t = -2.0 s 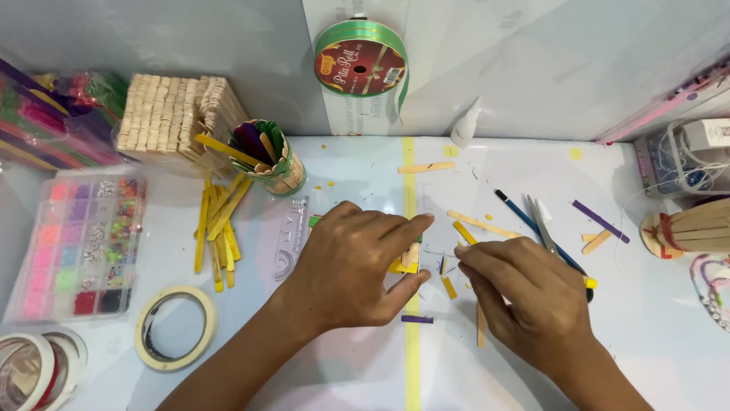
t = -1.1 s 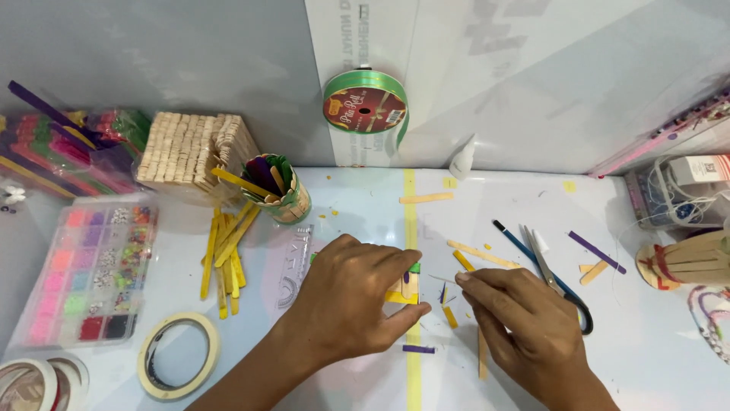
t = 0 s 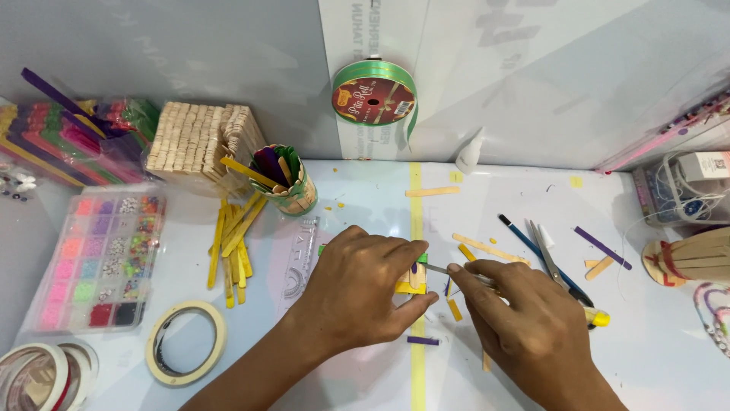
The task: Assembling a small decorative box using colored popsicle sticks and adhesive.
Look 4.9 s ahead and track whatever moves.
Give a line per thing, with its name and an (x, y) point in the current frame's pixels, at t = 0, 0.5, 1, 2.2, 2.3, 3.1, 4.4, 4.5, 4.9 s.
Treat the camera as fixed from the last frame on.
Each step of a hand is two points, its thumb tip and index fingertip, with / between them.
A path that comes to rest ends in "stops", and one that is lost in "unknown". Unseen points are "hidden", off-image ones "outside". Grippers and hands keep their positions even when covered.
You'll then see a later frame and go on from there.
colorful popsicle-stick box: (374, 268) (374, 270) (374, 270) (379, 281) (380, 287) (373, 321) (383, 285) stops
yellow utility knife: (516, 293) (536, 284) (531, 281) (518, 279) (519, 278) (522, 278) (529, 286) (530, 286) (530, 295)
left hand: (434, 300)/(423, 248) (434, 298)/(423, 249) (433, 298)/(423, 249) (391, 295)/(404, 236) (383, 303)/(404, 243) (354, 338)/(396, 277) (447, 305)/(433, 255) stops
right hand: (469, 283)/(455, 270) (500, 274)/(466, 271) (498, 278)/(458, 274) (503, 279)/(497, 260) (504, 278)/(498, 261) (508, 277)/(502, 262) (497, 293)/(474, 267) (496, 295)/(475, 261) (491, 303)/(480, 278)

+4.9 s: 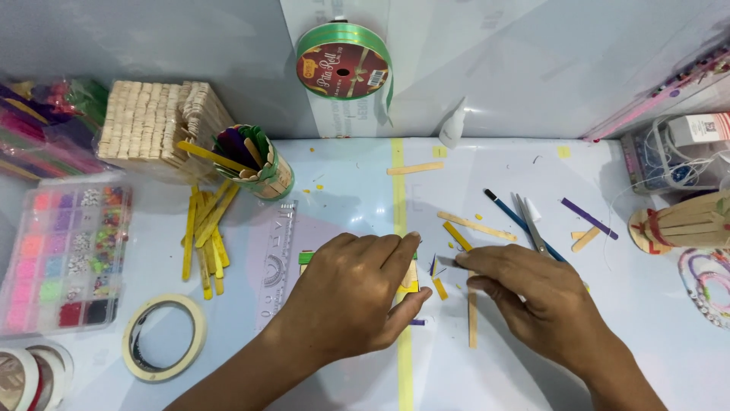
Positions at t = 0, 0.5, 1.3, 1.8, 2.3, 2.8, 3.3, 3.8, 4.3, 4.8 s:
right hand: (473, 284)/(461, 259) (473, 289)/(448, 280) (474, 282)/(444, 273) (471, 275)/(441, 270) (472, 271)/(440, 267) (469, 275)/(440, 267) (473, 288)/(444, 277) stops

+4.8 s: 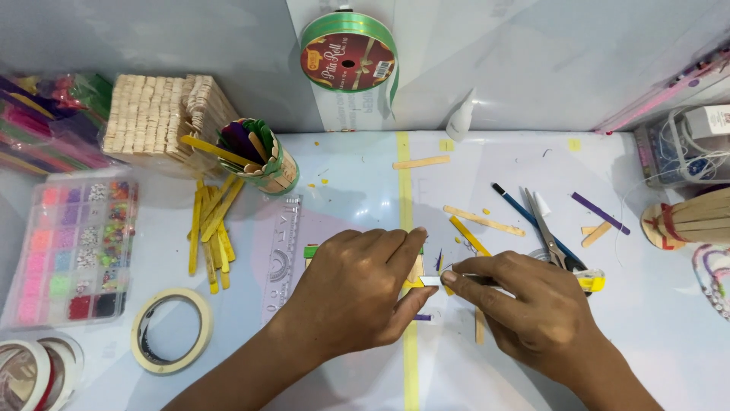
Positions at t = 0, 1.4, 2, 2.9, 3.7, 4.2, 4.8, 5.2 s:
yellow utility knife: (513, 281) (510, 270) stops
right hand: (478, 286)/(450, 277) (474, 273)/(448, 267) (476, 270)/(448, 265) (478, 271)/(452, 268) (477, 269)/(451, 266) (476, 267)/(450, 268) (484, 262)/(448, 260) (483, 265)/(449, 263)

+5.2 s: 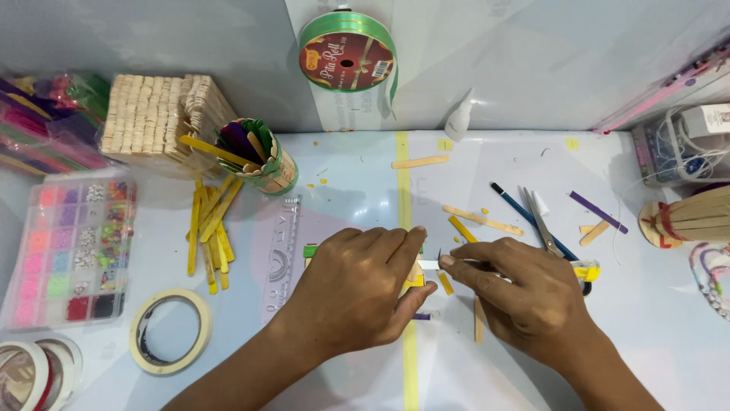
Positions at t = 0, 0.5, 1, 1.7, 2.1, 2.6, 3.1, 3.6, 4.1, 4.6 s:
colorful popsicle-stick box: (365, 265) (365, 265) (365, 265) (375, 271) (363, 302) (357, 312) (360, 318) (369, 309) (375, 300) (404, 251)
yellow utility knife: (510, 268) (510, 268) (509, 265) (531, 268) (530, 262) (527, 260) (528, 262) (528, 259) (505, 264) (498, 268)
left hand: (432, 288)/(419, 234) (432, 289)/(420, 235) (431, 289)/(420, 233) (379, 284)/(396, 219) (328, 301)/(378, 238) (317, 314)/(373, 254) (315, 330)/(373, 266) (309, 304)/(371, 239) (331, 319)/(380, 247) (363, 250)/(386, 193)
right hand: (481, 264)/(447, 262) (472, 268)/(447, 262) (480, 262)/(446, 258) (500, 255)/(489, 242) (511, 248)/(495, 237) (508, 249)/(492, 237) (503, 250)/(489, 239) (504, 248)/(494, 234) (481, 262)/(463, 254) (450, 308)/(463, 250)

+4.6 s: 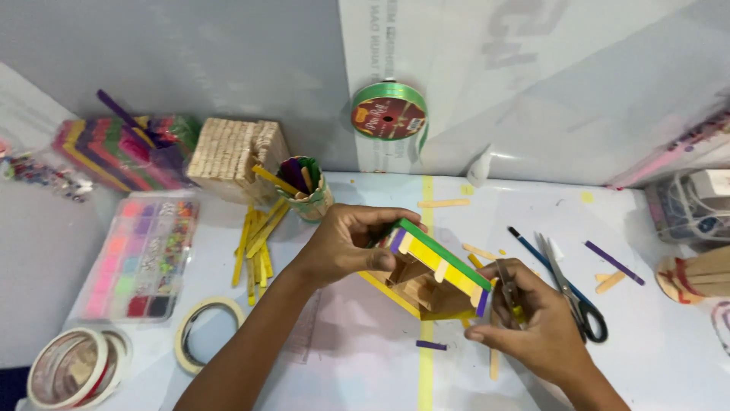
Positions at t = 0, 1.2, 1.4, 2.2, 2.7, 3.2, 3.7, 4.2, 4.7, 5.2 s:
colorful popsicle-stick box: (428, 273) (494, 286) (482, 286) (466, 276) (467, 250) (464, 248) (463, 257) (462, 266) (451, 275) (452, 274)
yellow utility knife: (512, 298) (554, 266) (526, 264) (521, 256) (524, 253) (517, 241) (526, 290) (518, 284) (521, 281) (526, 279)
left hand: (396, 263)/(416, 221) (464, 292)/(471, 231) (465, 300)/(469, 235) (446, 297)/(441, 261) (450, 280)/(444, 245) (444, 264)/(442, 237) (475, 313)/(462, 217) (460, 294)/(433, 206) (451, 275)/(426, 204) (454, 294)/(419, 198)
right hand: (467, 332)/(481, 281) (493, 298)/(504, 269) (480, 307)/(478, 265) (478, 297)/(455, 261) (474, 263)/(463, 251) (472, 230)/(458, 225) (481, 275)/(472, 275) (474, 266)/(464, 253) (471, 266)/(464, 255) (478, 264)/(469, 257)

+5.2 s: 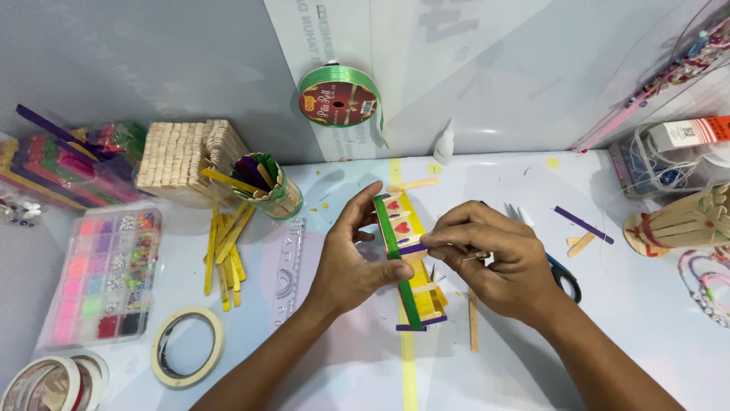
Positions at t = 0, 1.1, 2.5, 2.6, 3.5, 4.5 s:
colorful popsicle-stick box: (411, 258) (400, 245) (387, 250) (387, 251) (389, 247) (420, 240)
yellow utility knife: (481, 256) (484, 289) (480, 308) (479, 308) (482, 302) (506, 295)
left hand: (412, 279)/(376, 183) (432, 289)/(379, 199) (423, 313)/(391, 278) (423, 317)/(393, 283) (417, 305)/(403, 291) (371, 237)/(349, 198)
right hand: (434, 245)/(423, 240) (441, 288)/(433, 279) (448, 306)/(440, 298) (448, 305)/(441, 300) (451, 297)/(445, 294) (463, 298)/(475, 226)

